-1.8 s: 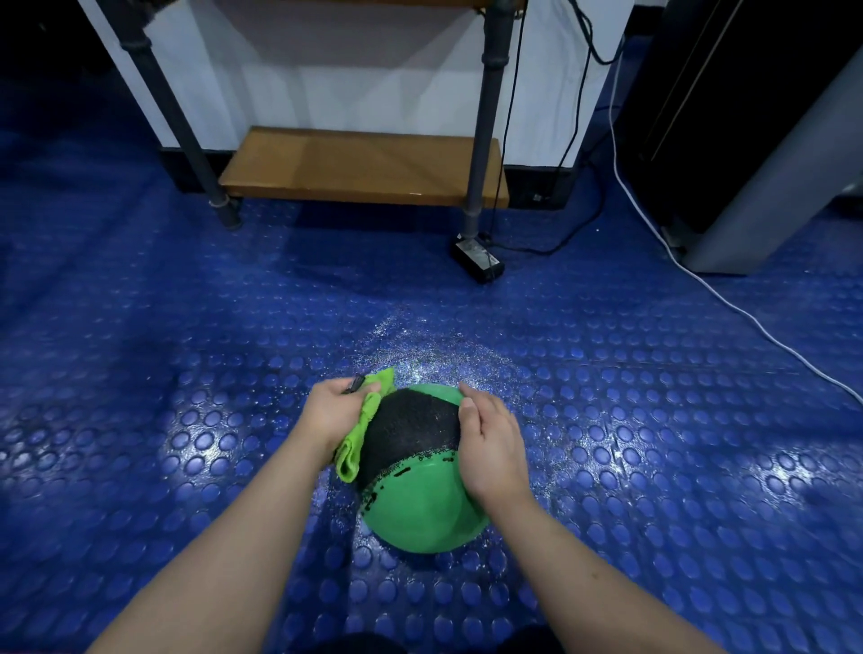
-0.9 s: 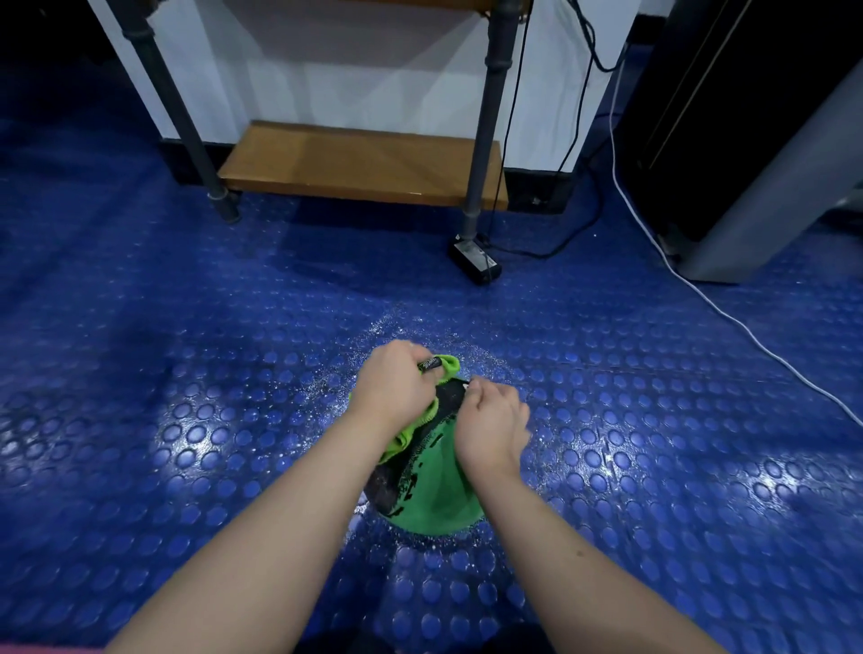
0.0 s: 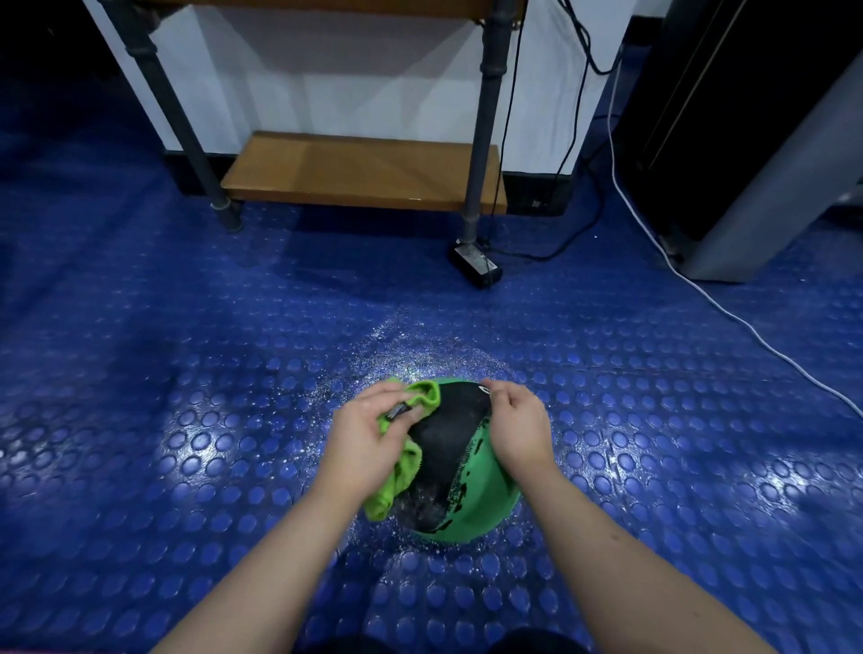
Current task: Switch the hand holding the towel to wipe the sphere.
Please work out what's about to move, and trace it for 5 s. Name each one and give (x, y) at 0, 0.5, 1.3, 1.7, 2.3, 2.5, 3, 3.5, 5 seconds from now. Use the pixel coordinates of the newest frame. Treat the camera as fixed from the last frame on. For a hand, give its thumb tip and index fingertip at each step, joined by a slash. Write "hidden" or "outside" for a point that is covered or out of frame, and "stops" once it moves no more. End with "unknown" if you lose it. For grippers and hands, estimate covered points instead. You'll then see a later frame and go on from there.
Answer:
green and black medicine ball: (448, 460) (453, 450) (438, 448) (435, 445) (447, 444) (451, 440) (463, 430) (461, 424) (481, 419)
lime green towel: (402, 452) (386, 454) (454, 419) (417, 417) (427, 424) (460, 422) (506, 376) (450, 392) (504, 379)
left hand: (417, 410)/(425, 396) (374, 411)/(389, 414) (476, 438)/(481, 407) (431, 419)/(437, 387) (387, 393)/(396, 352) (427, 500)/(408, 404) (495, 486)/(399, 383) (488, 475)/(410, 370) (506, 462)/(430, 352)
right hand: (502, 386)/(480, 380) (519, 389)/(505, 399) (465, 382)/(457, 370) (461, 365)/(449, 357) (393, 426)/(435, 362) (436, 407)/(472, 371) (511, 328)/(506, 347) (441, 360)/(455, 359) (504, 344)/(503, 339)

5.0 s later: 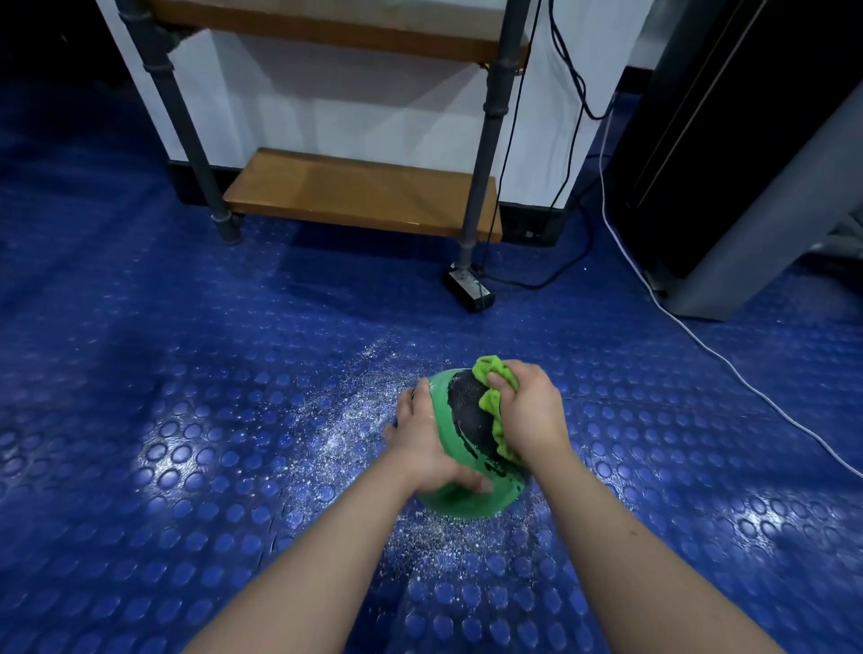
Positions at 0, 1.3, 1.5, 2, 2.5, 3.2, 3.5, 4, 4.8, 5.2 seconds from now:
green and black medicine ball: (469, 444) (458, 451) (462, 454) (454, 450) (446, 450) (452, 446) (446, 448) (420, 449) (419, 447) (411, 449)
lime green towel: (494, 405) (449, 381) (441, 388) (463, 388) (431, 414) (430, 408) (463, 400) (391, 410) (449, 451) (417, 415)
left hand: (493, 488)/(421, 374) (499, 515)/(426, 386) (501, 517)/(429, 389) (473, 529)/(416, 393) (468, 500)/(406, 385) (469, 494)/(406, 380) (465, 509)/(405, 385) (441, 533)/(360, 392) (441, 506)/(390, 371) (423, 509)/(375, 376)
right hand: (495, 370)/(494, 364) (449, 370)/(455, 373) (445, 376)/(448, 374) (467, 363)/(472, 369) (420, 405)/(426, 372) (424, 386)/(431, 372) (462, 362)/(467, 384) (399, 378)/(408, 367) (451, 429)/(447, 396) (409, 378)/(409, 369)

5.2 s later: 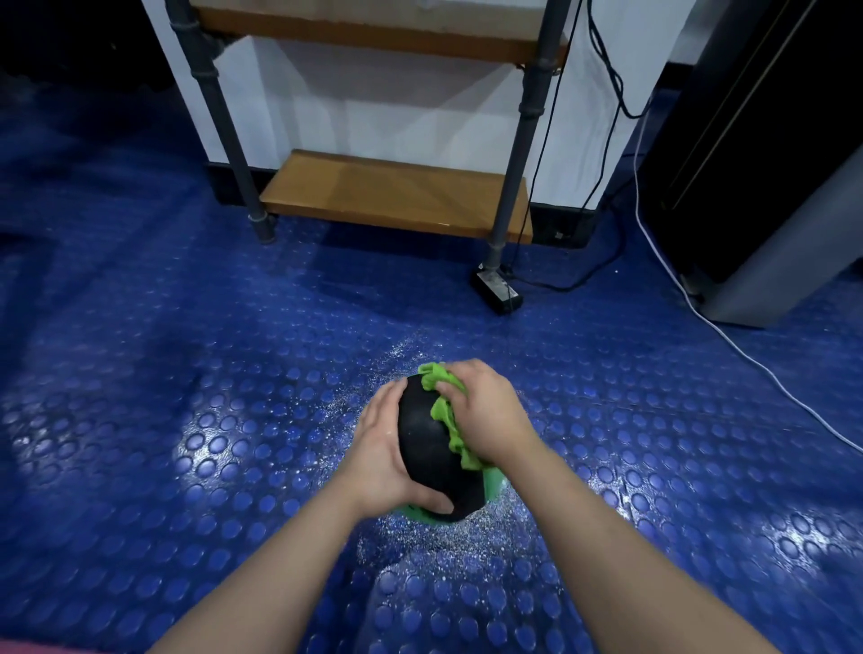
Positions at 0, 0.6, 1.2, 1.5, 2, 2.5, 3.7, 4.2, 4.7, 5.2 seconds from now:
green and black medicine ball: (440, 449) (444, 455) (447, 454) (454, 453) (467, 453) (460, 450) (459, 460) (463, 457) (471, 460) (468, 452)
lime green towel: (446, 415) (470, 490) (455, 423) (477, 412) (499, 410) (472, 418) (519, 452) (552, 438) (501, 431) (471, 413)
left hand: (452, 510)/(405, 376) (442, 527)/(422, 379) (458, 522)/(423, 378) (468, 514)/(429, 374) (485, 519)/(460, 377) (478, 501)/(451, 369) (414, 405)/(422, 406) (425, 404)/(414, 376) (465, 411)/(467, 385) (444, 395)/(444, 373)
right hand: (439, 378)/(439, 370) (470, 492)/(457, 453) (462, 381)/(470, 373) (486, 364)/(488, 375) (506, 367)/(506, 377) (475, 408)/(474, 379) (532, 409)/(512, 410) (573, 399)/(550, 404) (504, 400)/(504, 390) (470, 412)/(467, 388)

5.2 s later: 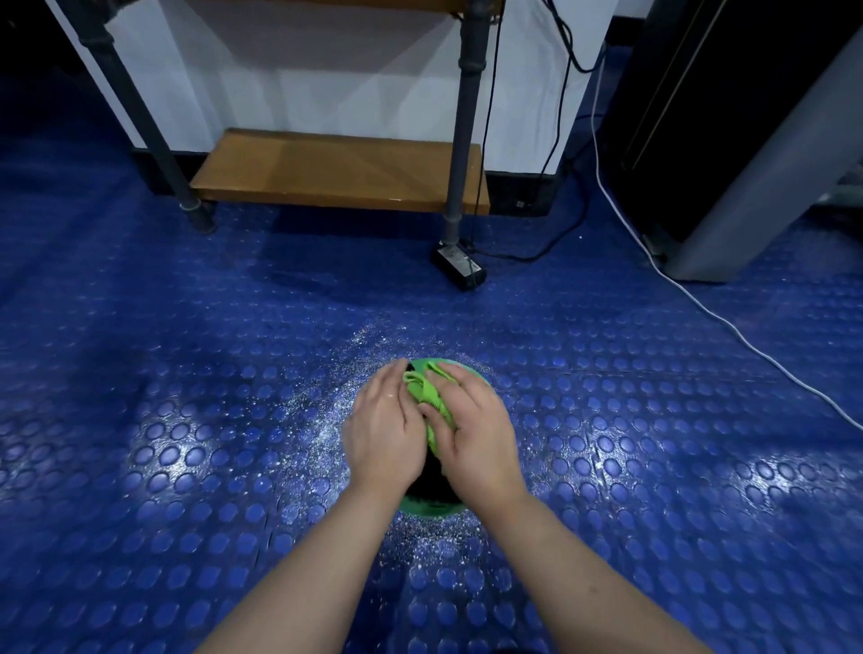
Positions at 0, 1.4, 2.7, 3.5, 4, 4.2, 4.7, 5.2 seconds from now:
green and black medicine ball: (431, 438) (436, 439) (428, 436) (412, 444) (414, 452) (417, 447) (408, 447) (418, 454)
lime green towel: (429, 398) (466, 394) (447, 375) (440, 416) (443, 426) (442, 414) (429, 412) (464, 426)
left hand: (401, 381)/(402, 357) (412, 382)/(412, 362) (383, 382)/(391, 361) (359, 385)/(361, 369) (372, 392)/(380, 374) (377, 389)/(385, 367) (372, 383)/(384, 365) (379, 398)/(389, 375)
right hand: (426, 397)/(424, 372) (473, 354)/(473, 365) (453, 341)/(454, 358) (441, 386)/(439, 358) (446, 396)/(451, 379) (444, 384)/(445, 364) (431, 396)/(437, 369) (467, 383)/(451, 389)

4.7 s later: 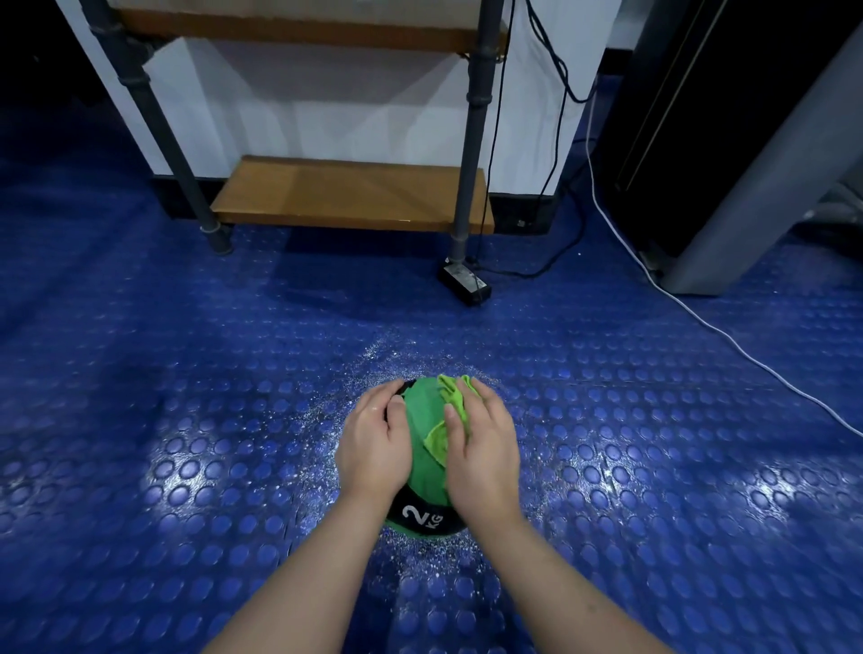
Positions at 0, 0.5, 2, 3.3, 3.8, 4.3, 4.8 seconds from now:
green and black medicine ball: (426, 456) (438, 462) (439, 463) (434, 465) (428, 457) (426, 470) (454, 457)
lime green towel: (448, 421) (481, 434) (452, 416) (476, 418) (467, 437) (497, 430) (518, 434)
left hand: (391, 394)/(402, 377) (400, 408)/(406, 386) (408, 408)/(401, 390) (406, 404)/(410, 386) (395, 388)/(404, 378) (394, 406)/(379, 388) (414, 388)/(432, 409)
right hand: (451, 404)/(453, 379) (482, 392)/(467, 399) (450, 376)/(452, 380) (479, 381)/(472, 401) (468, 405)/(470, 393) (490, 399)/(477, 411) (523, 390)/(504, 406)

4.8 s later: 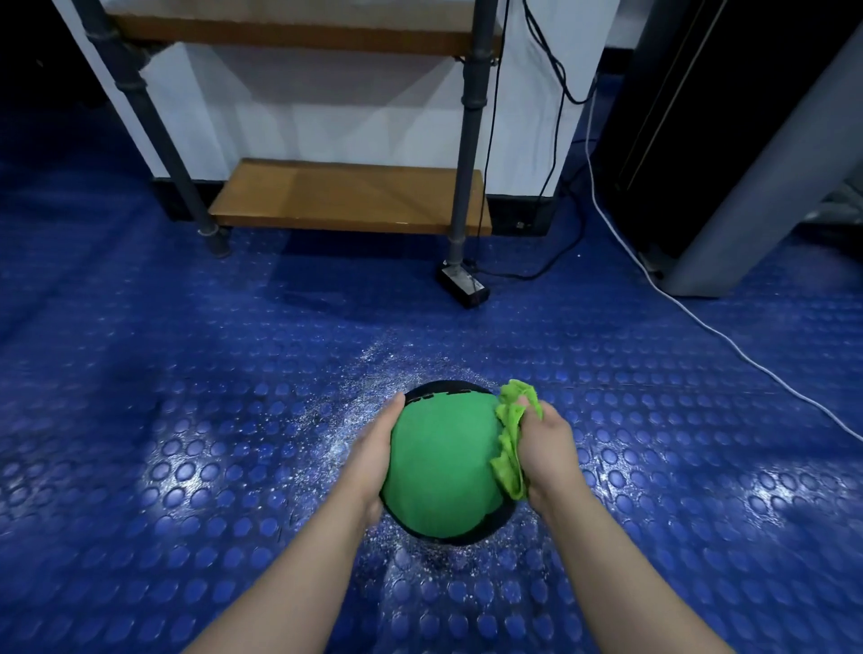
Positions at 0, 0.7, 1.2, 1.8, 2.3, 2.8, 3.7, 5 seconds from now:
green and black medicine ball: (448, 461) (427, 470) (424, 461) (426, 454) (421, 464) (422, 463) (409, 455) (409, 456)
lime green towel: (511, 438) (449, 425) (445, 427) (442, 418) (500, 431) (457, 419) (425, 415) (508, 450)
left hand: (407, 392)/(426, 412) (405, 416)/(406, 392) (411, 401)/(414, 378) (401, 386)/(407, 371) (394, 408)/(400, 385) (400, 405)/(407, 382) (387, 383)/(400, 373) (389, 383)/(408, 377)
right hand: (517, 394)/(498, 410) (448, 384)/(449, 389) (449, 394)/(446, 378) (446, 395)/(441, 376) (498, 404)/(485, 407) (459, 378)/(465, 384) (422, 385)/(421, 362) (494, 409)/(486, 402)

